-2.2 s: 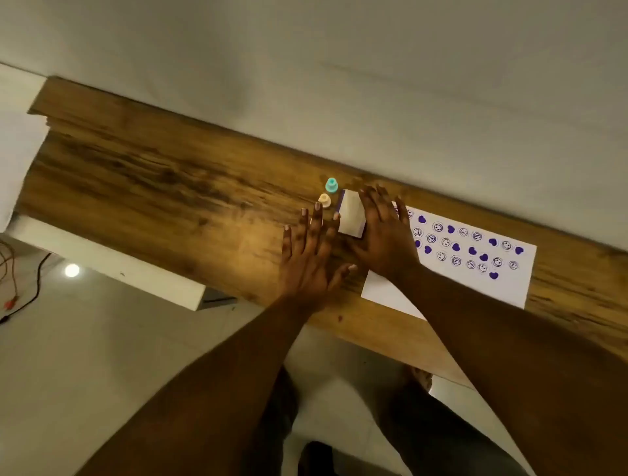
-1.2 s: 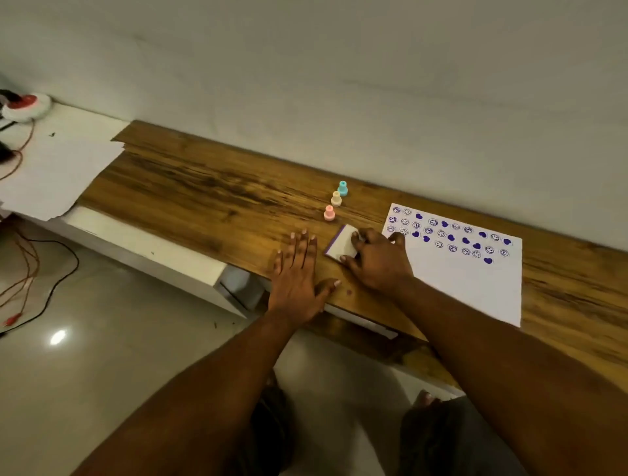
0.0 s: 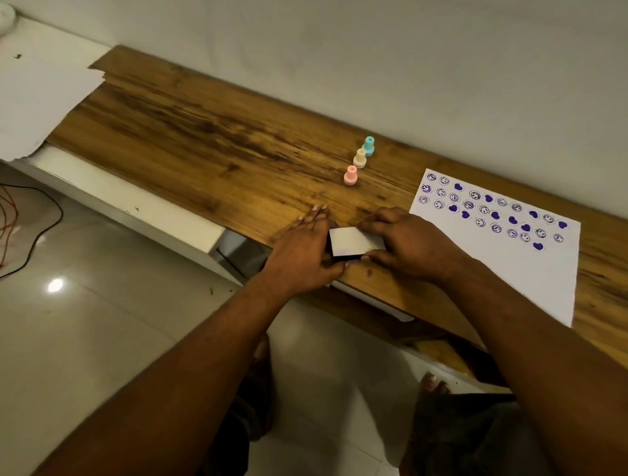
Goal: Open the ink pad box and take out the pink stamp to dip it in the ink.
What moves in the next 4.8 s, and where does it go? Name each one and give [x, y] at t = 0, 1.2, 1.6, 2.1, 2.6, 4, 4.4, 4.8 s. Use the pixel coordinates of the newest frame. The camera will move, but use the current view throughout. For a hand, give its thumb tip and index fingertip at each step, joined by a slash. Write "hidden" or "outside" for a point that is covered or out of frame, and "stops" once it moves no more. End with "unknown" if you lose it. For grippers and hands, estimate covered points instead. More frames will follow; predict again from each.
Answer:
pink stamp: [351, 174] [351, 174] [351, 174] [351, 174] [345, 183] [337, 215] [340, 221] [353, 212]
pink stamp cap: [350, 181] [350, 181] [350, 181] [350, 181] hidden [330, 222] [332, 225] [325, 229]
left hand: [347, 262]/[334, 218] [340, 263]/[325, 201] [341, 262]/[325, 202] [341, 262]/[323, 202] [332, 249]/[315, 187] [329, 227]/[331, 213] [331, 230]/[332, 212] [324, 236]/[326, 218]
right hand: [363, 254]/[357, 221] [366, 210]/[363, 198] [368, 208]/[360, 196] [367, 200]/[364, 186] [351, 187]/[342, 166] [336, 217]/[339, 209] [336, 218]/[344, 220] [347, 213]/[355, 212]

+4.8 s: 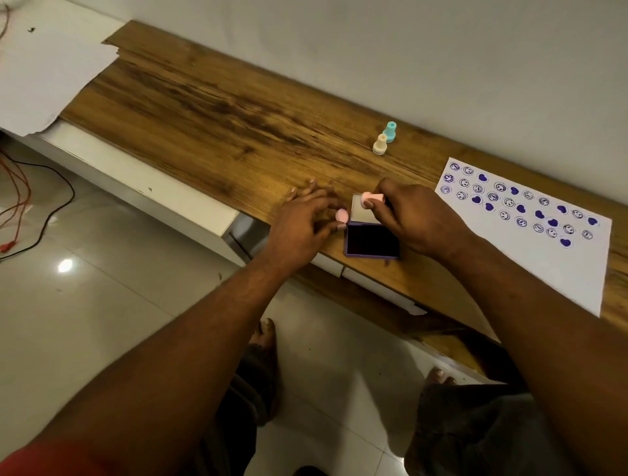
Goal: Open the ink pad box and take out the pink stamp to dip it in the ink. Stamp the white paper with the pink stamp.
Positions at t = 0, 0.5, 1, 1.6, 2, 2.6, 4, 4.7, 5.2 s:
purple ink pad box with white lid: [371, 232] [371, 232] [366, 231] [360, 224] [377, 228] [370, 234] stops
pink stamp: [372, 199] [381, 214] [371, 229] [410, 215] [442, 204] outside [588, 243] outside outside
left hand: [341, 223]/[343, 205] [339, 224]/[337, 200] [363, 255]/[356, 216] [364, 256]/[356, 222] [373, 253]/[363, 208] [536, 319]/[532, 266] [557, 299]/[555, 258] [558, 299]/[554, 258] [558, 301]/[560, 256]
right hand: [368, 199]/[375, 199] [374, 214]/[382, 212] [362, 228]/[376, 223] [367, 236]/[374, 224] [440, 197]/[441, 212] outside [586, 244]/[595, 237] outside outside

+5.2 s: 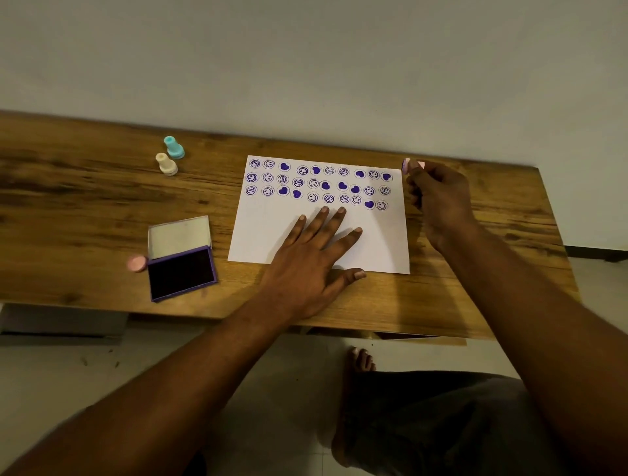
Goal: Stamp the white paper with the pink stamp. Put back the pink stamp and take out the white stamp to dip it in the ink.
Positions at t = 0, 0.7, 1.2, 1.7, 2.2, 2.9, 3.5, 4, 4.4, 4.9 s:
pink stamp: [413, 165] [201, 200] [115, 256] [125, 255] stops
cream-white stamp: [166, 163] [166, 163] [166, 163] [166, 163] [166, 163] [166, 163] [166, 163] [170, 174] [117, 208] [136, 278]
pink stamp cap: [136, 263] [131, 265] [127, 266] [124, 264] [129, 262] stops
cream-white stamp cap: [169, 170] [169, 170] [169, 170] [169, 170] [169, 170] [169, 170] [169, 170] [171, 182] [114, 216] [133, 285]
left hand: [361, 267]/[358, 222] [133, 254]/[114, 229] [130, 273]/[122, 250] [129, 270]/[126, 250] [130, 269]/[126, 249] [133, 268]/[126, 250] [94, 262]/[83, 230] [94, 257]/[77, 230] [99, 247]/[77, 221] [124, 302]/[114, 283]
right hand: [408, 162]/[404, 170] [193, 202]/[199, 190] [104, 259]/[111, 245] [117, 257]/[117, 245] [119, 255]/[121, 242] [126, 254]/[126, 240] [159, 183]/[162, 146] [163, 173]/[171, 161] [97, 212]/[109, 199] [105, 291]/[142, 276]

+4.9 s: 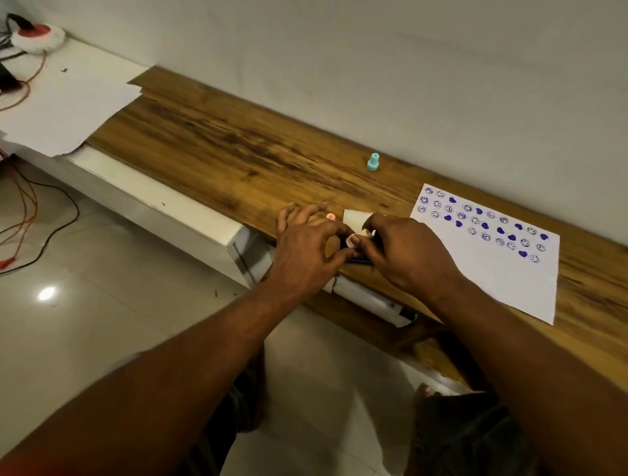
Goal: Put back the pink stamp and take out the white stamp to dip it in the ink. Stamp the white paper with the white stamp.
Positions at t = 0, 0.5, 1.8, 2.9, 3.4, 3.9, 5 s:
cream-white stamp: [357, 238] [348, 240] [359, 238] [400, 216] [598, 230] [576, 251] hidden
cream-white stamp cap: [351, 241] [342, 245] [318, 239] stops
left hand: [352, 249]/[346, 235] [346, 252]/[340, 234] [332, 243]/[318, 222] [355, 257]/[336, 232] [478, 290]/[468, 251] [502, 282]/[488, 244] [500, 277]/[484, 244]
right hand: [355, 236]/[366, 237] [346, 242]/[356, 247] [358, 233]/[371, 230] [401, 209]/[396, 230] [606, 229]/[580, 242] [564, 247]/[576, 272] [550, 251]/[564, 262]

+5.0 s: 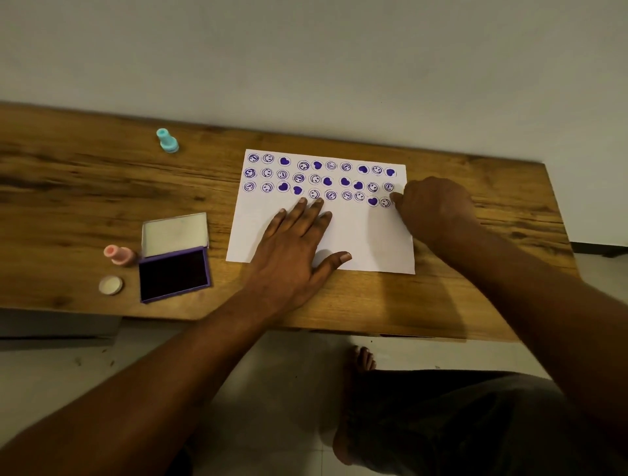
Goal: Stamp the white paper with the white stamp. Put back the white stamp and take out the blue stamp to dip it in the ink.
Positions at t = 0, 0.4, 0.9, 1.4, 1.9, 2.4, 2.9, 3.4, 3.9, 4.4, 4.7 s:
cream-white stamp: hidden hidden [457, 168] [323, 163] [126, 244] [89, 283] [98, 284] [94, 288] [93, 266] [85, 253] [85, 253]
cream-white stamp cap: [111, 285] [111, 285] [111, 285] [111, 285] [107, 286] [104, 287] [101, 288] [100, 288] [99, 272] [90, 260] [90, 260]
left hand: [345, 249]/[327, 207] [345, 250]/[326, 206] [344, 252]/[327, 207] [309, 256]/[294, 207] [81, 285]/[77, 287] [107, 297]/[92, 270] [109, 292]/[99, 274] [110, 292]/[91, 289] [96, 276]/[91, 255] [89, 259]/[68, 232] [69, 266]/[24, 226]
right hand: [397, 188]/[414, 193] [395, 188]/[415, 201] [467, 167]/[445, 186] [324, 163]/[321, 160] [130, 254]/[120, 221] [92, 286]/[88, 266] [92, 291]/[86, 276] [100, 282]/[86, 276] [88, 238]/[67, 206] [117, 198]/[111, 162] [148, 147]/[144, 125]

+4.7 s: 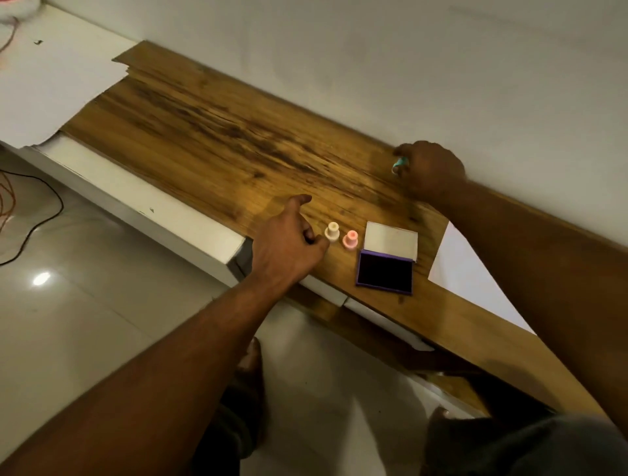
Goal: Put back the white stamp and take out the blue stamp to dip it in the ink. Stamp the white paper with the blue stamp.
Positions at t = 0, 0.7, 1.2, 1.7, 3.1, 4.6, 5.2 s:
blue stamp: [399, 164] [430, 262] [420, 258] [401, 258] [387, 259] outside outside
blue stamp cap: [395, 170] [425, 264] [412, 261] [380, 268] [334, 263] stops
left hand: [324, 235]/[308, 195] [430, 274]/[420, 247] [424, 272]/[413, 244] [387, 278]/[381, 253] [352, 270]/[341, 244] [477, 301]/[458, 264] [526, 307]/[498, 255]
right hand: [397, 167]/[397, 150] [447, 255]/[439, 255] [431, 254]/[429, 256] [407, 260]/[403, 251] [385, 261]/[386, 244] outside outside

